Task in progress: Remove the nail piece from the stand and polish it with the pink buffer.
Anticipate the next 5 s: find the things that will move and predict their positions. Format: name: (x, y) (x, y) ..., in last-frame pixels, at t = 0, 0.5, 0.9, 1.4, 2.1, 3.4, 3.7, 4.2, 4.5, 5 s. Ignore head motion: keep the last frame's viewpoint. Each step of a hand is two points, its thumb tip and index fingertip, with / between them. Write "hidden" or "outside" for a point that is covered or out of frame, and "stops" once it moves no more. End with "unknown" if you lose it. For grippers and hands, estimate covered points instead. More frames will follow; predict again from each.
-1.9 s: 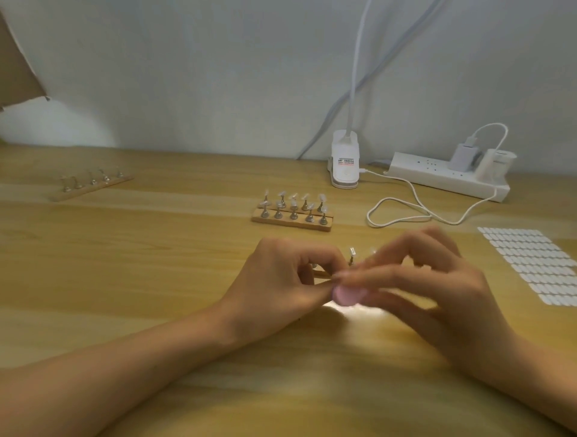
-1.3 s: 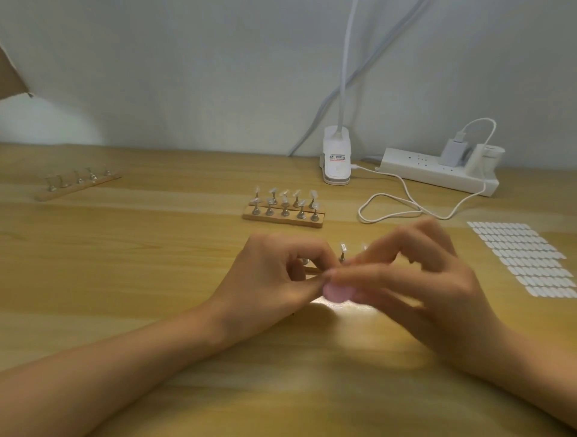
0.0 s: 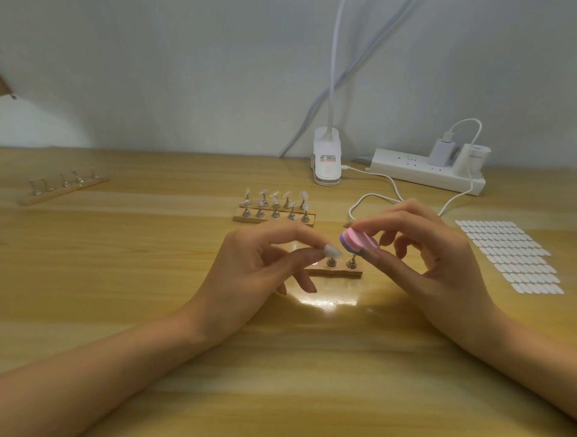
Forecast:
pink and purple nail buffer: (358, 241) (348, 266) (343, 262) (329, 286) (353, 253) (335, 277) (349, 252) (343, 262) (348, 252) (351, 254)
nail tip on metal holder: (331, 252) hidden hidden hidden (335, 271) hidden (334, 268) stops
left hand: (326, 252)/(333, 252) (332, 270)/(329, 264) (334, 272)/(326, 266) (334, 278)/(325, 273) (333, 280)/(326, 279) (336, 279)/(322, 277) (332, 277)/(323, 274) (336, 279)/(325, 276) (335, 278)/(326, 275) (336, 281)/(328, 281)
right hand: (365, 248)/(354, 224) (349, 266)/(342, 245) (346, 265)/(338, 245) (338, 275)/(330, 255) (354, 255)/(346, 229) (347, 265)/(337, 244) (352, 260)/(340, 239) (351, 257)/(342, 235) (353, 256)/(344, 234) (348, 261)/(341, 238)

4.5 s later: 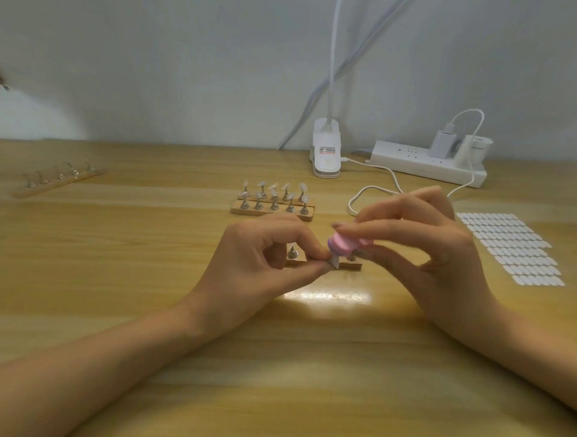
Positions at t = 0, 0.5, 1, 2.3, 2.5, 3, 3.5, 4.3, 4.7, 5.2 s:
pink and purple nail buffer: (347, 243) (351, 245) (331, 272) (348, 251) (352, 246) (338, 269) (348, 246) (339, 267) (347, 254) (343, 260)
left hand: (334, 270)/(325, 267) (335, 273)/(327, 273) (334, 272)/(326, 272) (333, 269)/(322, 273) (330, 269)/(321, 276) (326, 266)/(320, 270) (335, 262)/(335, 262) (330, 250)/(335, 271) (332, 248)/(332, 277) (330, 247)/(330, 276)
right hand: (352, 247)/(343, 225) (347, 253)/(341, 229) (342, 261)/(331, 241) (347, 256)/(340, 230) (347, 256)/(343, 231) (340, 261)/(336, 238) (352, 250)/(343, 225) (344, 262)/(339, 240) (352, 252)/(348, 227) (352, 257)/(344, 235)

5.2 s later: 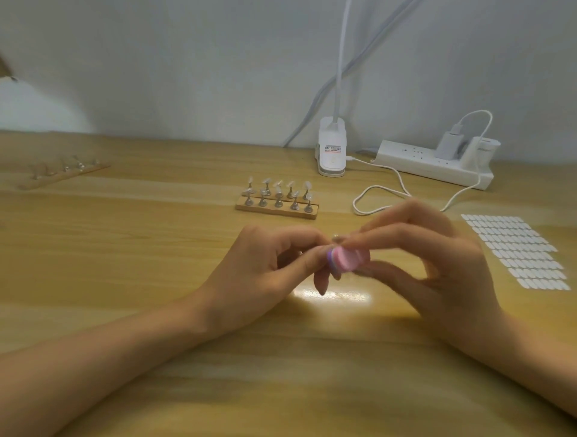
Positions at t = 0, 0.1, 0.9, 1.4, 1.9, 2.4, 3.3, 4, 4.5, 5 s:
pink and purple nail buffer: (348, 258) (355, 239) (354, 240) (374, 225) (369, 230) (356, 240) (355, 243) (348, 248) hidden hidden
nail tip on metal holder: hidden (335, 245) (339, 249) (343, 251) (332, 246) (336, 253) (337, 259) hidden hidden hidden
left hand: (335, 244)/(334, 273) (335, 244)/(335, 272) (332, 245)/(334, 273) (334, 245)/(339, 264) (331, 253)/(337, 249) (338, 263)/(332, 261) (336, 267)/(331, 268) (335, 263)/(327, 265) unknown
right hand: (357, 255)/(350, 232) (356, 253)/(351, 230) (353, 248)/(351, 223) (371, 229)/(371, 207) (374, 236)/(369, 208) (352, 253)/(349, 225) (357, 243)/(351, 218) (351, 250)/(339, 228) unknown

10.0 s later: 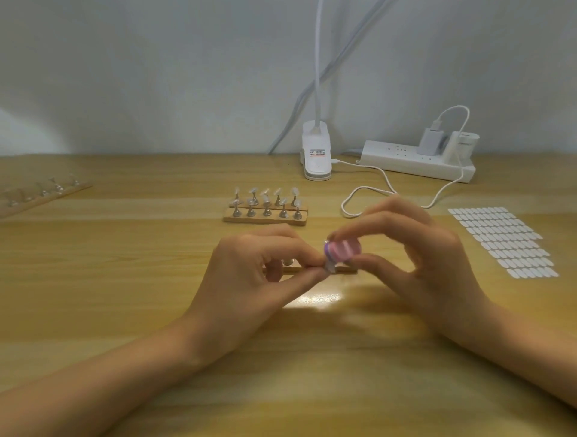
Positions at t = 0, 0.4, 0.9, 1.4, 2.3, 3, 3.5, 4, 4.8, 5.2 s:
pink and purple nail buffer: (343, 250) (334, 272) (340, 255) (339, 265) (339, 261) (356, 231) (352, 230) (348, 234) hidden hidden
nail tip on metal holder: (330, 267) (330, 268) (330, 270) hidden hidden (325, 260) (312, 254) (301, 253) (310, 259) (310, 259)
wooden nail stand with five holders: (44, 197) (44, 197) (44, 197) (44, 197) (44, 197) (44, 197) (44, 197) (44, 197) (44, 197) (159, 198)
left hand: (334, 274)/(331, 278) (340, 278)/(334, 282) (332, 277)/(326, 281) (335, 279)/(325, 285) (335, 279)/(330, 283) (333, 271)/(329, 268) (322, 257)/(316, 254) (305, 257)/(312, 213) unknown
right hand: (337, 259)/(336, 238) (334, 267)/(330, 250) (340, 263)/(330, 250) (338, 266)/(329, 250) (337, 264)/(325, 252) (355, 240)/(351, 226) (351, 236)/(348, 223) (347, 240)/(345, 225) unknown

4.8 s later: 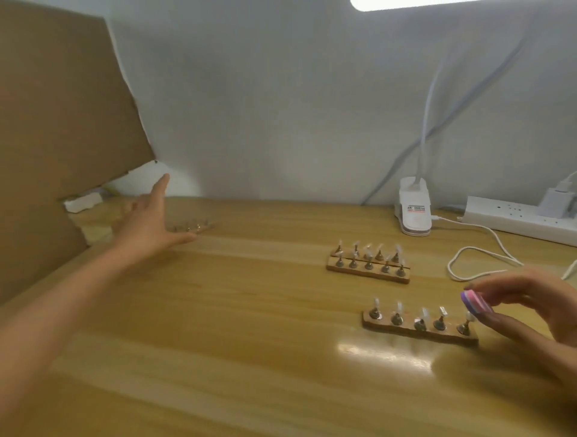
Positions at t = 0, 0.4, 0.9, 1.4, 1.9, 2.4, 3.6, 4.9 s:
pink and purple nail buffer: hidden hidden (482, 301) (487, 299) (493, 297) (483, 297) (486, 345) (478, 346)
nail tip on metal holder: (441, 319) (441, 319) (441, 319) (441, 319) (441, 319) (446, 320) (461, 349) (459, 360)
wooden nail stand with five holders: (188, 229) (268, 238) (367, 249) (379, 251) stops

